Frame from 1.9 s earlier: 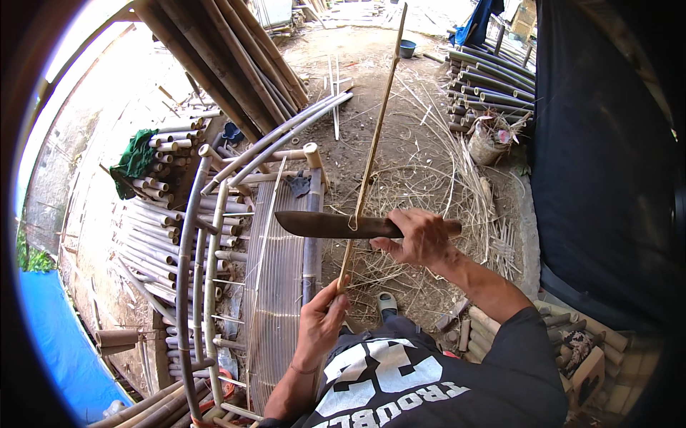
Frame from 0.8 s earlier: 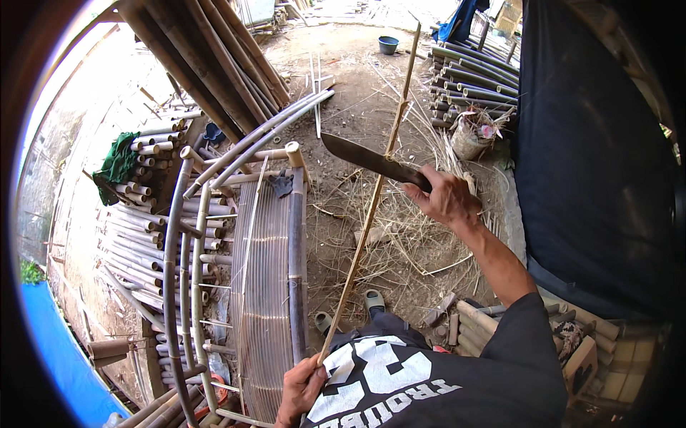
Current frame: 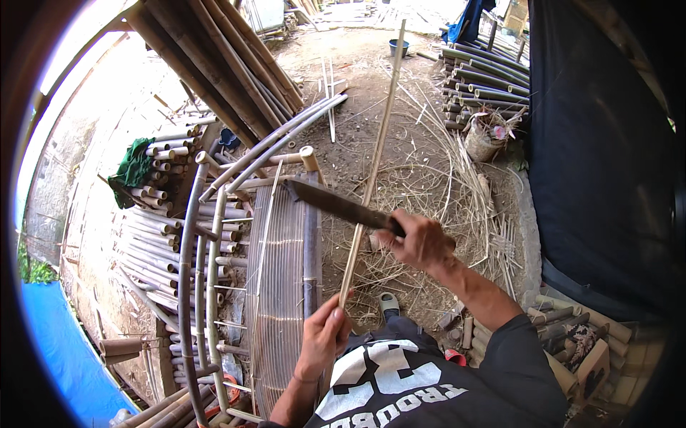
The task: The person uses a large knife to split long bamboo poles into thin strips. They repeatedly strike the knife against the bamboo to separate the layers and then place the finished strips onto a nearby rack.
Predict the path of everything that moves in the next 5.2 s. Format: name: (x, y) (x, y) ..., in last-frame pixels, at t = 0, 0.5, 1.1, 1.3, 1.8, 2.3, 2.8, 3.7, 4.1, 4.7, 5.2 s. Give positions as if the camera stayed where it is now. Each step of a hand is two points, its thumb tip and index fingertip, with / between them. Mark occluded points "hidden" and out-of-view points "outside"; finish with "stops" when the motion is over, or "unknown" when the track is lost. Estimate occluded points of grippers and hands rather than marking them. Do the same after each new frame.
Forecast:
large machete knife: (362, 214) (437, 129) (350, 196) (351, 245) (354, 210) (356, 210) (361, 206) (401, 170) (385, 176) (351, 239) (388, 177)
long thin bamboo strip: (368, 198) (406, 208) (359, 214) (352, 209) (351, 220) (345, 226) (353, 238) (364, 242) (365, 243) (348, 229) (366, 237)
left hand: (340, 309)/(348, 293) (328, 375)/(338, 367) (352, 284)/(363, 272) (347, 282)/(348, 268) (343, 308)/(353, 300) (338, 308)/(352, 316) (346, 313)/(353, 325) (344, 335)/(351, 335) (351, 316)/(363, 309) (343, 308)/(340, 288) (345, 337)/(345, 318)
right hand: (378, 237)/(399, 233) (445, 157)/(454, 169) (364, 230)/(380, 227) (365, 259)/(388, 235) (373, 239)/(394, 231) (367, 238)/(387, 230) (367, 236)/(383, 224) (402, 176)/(401, 193) (371, 189)/(374, 200) (365, 261)/(384, 247) (397, 198)/(414, 202)

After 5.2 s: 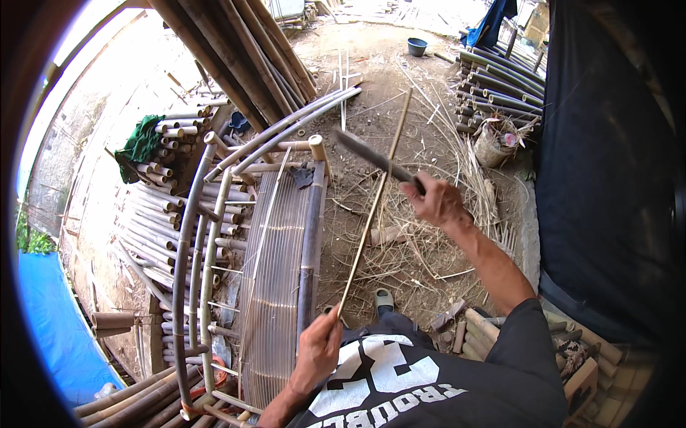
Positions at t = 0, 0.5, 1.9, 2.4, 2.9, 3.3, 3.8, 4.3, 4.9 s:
large machete knife: (394, 170) (459, 118) (424, 137) (460, 109) (360, 205) (352, 234) (361, 231) (453, 116) (381, 191)
long thin bamboo strip: (368, 227) (351, 230) (381, 223) (341, 230) (363, 220) (365, 222) (370, 218) (398, 243) (376, 221)
left hand: (337, 326)/(339, 306) (313, 349)/(319, 336) (328, 359)/(333, 341) (310, 349)/(322, 334) (340, 285)/(355, 265) (342, 291)/(356, 271) (340, 311)/(355, 291) (323, 370)/(338, 355) (352, 298)/(366, 303)
right hand: (402, 191)/(419, 198) (462, 140)/(463, 156) (439, 164)/(452, 166) (469, 134)/(470, 145) (373, 232)/(395, 222) (377, 235)/(396, 221) (389, 237)/(405, 221) (467, 141)/(473, 152) (395, 219)/(412, 216)

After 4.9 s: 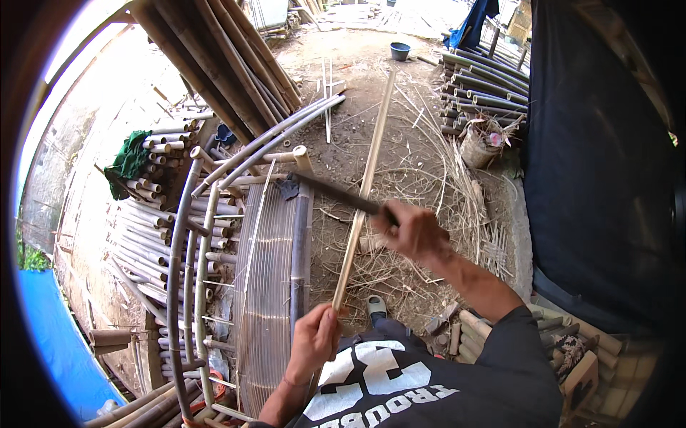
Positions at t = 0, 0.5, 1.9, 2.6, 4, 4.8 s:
large machete knife: (359, 203) (408, 154) (331, 143) (193, 202) (275, 227) (304, 211)
long thin bamboo strip: (355, 233) (386, 230) (220, 318) (195, 330) (206, 255) (227, 262)
long pale bamboo strip: (252, 244) (252, 244) (252, 244) (252, 244) (252, 244) (251, 229)
left hand: (334, 311)/(349, 315) (336, 354)/(348, 357) (211, 361)/(212, 354) (225, 368)/(230, 365) (208, 291)/(214, 307) (226, 290)/(231, 305)
right hand: (374, 231)/(392, 227) (423, 176)/(433, 183) (315, 142)/(319, 150) (190, 213)/(199, 215) (267, 223)/(276, 225) (299, 206)/(302, 212)

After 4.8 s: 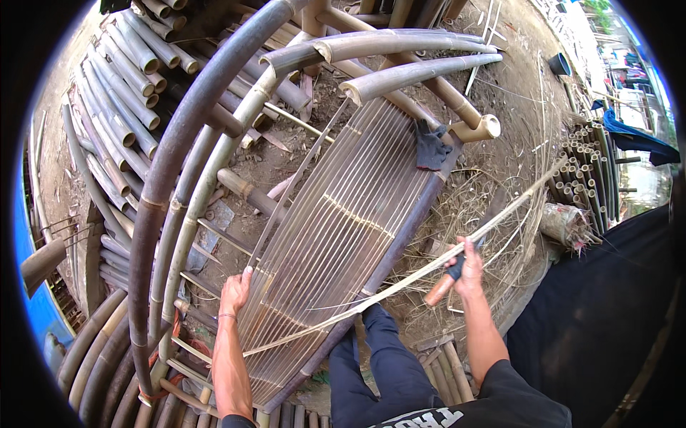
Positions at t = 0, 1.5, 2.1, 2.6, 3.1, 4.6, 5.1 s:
large machete knife: (468, 251) (570, 245) (518, 357) outside (513, 416) outside (535, 384)
long thin bamboo strip: (268, 225) (245, 279) hidden hidden hidden hidden hidden
long pale bamboo strip: (413, 278) (444, 323) (485, 312) hidden hidden outside outside
left hand: (248, 268)/(244, 285) (411, 329)/(406, 323) (363, 427)/(358, 422) unknown
right hand: (469, 239)/(458, 240) (568, 224)/(557, 230) (515, 364)/(501, 354) outside (514, 423)/(514, 409) outside (530, 389)/(528, 389)

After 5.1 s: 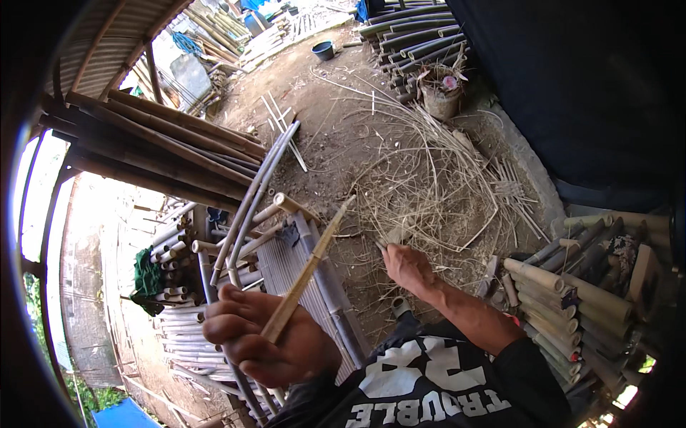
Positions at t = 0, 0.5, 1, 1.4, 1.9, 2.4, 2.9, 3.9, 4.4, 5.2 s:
large machete knife: (383, 247) (456, 279) (460, 277) (363, 248) (365, 221) (340, 225) (408, 236) (388, 242) (404, 235) (405, 224)
long pale bamboo strip: (302, 280) (231, 281) (280, 244) (339, 201) (356, 187) (358, 186) (356, 188) (366, 218) (349, 213) (299, 326)
left hand: (238, 367)/(272, 350) (114, 348)/(141, 319) (82, 279)/(115, 255) (302, 219)/(313, 222) (312, 206)/(322, 208) (307, 204)/(319, 208) (315, 195)/(320, 206) (326, 208)/(337, 209) (255, 205)/(267, 222) (217, 402)/(225, 391)
right hand: (388, 254)/(394, 254) (454, 281)/(455, 291) (458, 280)/(461, 291) (384, 255)/(388, 256) (381, 234)/(385, 234) (363, 233)/(366, 230) (414, 245)/(421, 249) (388, 244)/(390, 245) (411, 239)/(414, 241) (392, 231)/(393, 233)

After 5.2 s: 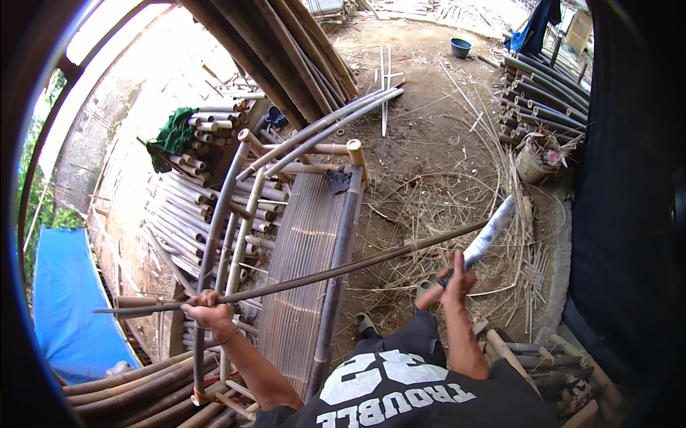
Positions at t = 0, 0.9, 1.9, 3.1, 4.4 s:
large machete knife: (472, 255) (482, 250) (549, 216) (450, 225) (414, 245)
long pale bamboo strip: (311, 279) (460, 249) (421, 200) (402, 113) (358, 145)
left hand: (178, 306)/(195, 300) (463, 264)/(455, 238) (417, 201)/(424, 207) (406, 87)/(392, 95) (322, 103)/(356, 131)
right hand: (459, 253)/(455, 254) (448, 261)/(445, 264) (536, 213)/(533, 214) (461, 275)/(459, 247) (418, 249)/(422, 255)

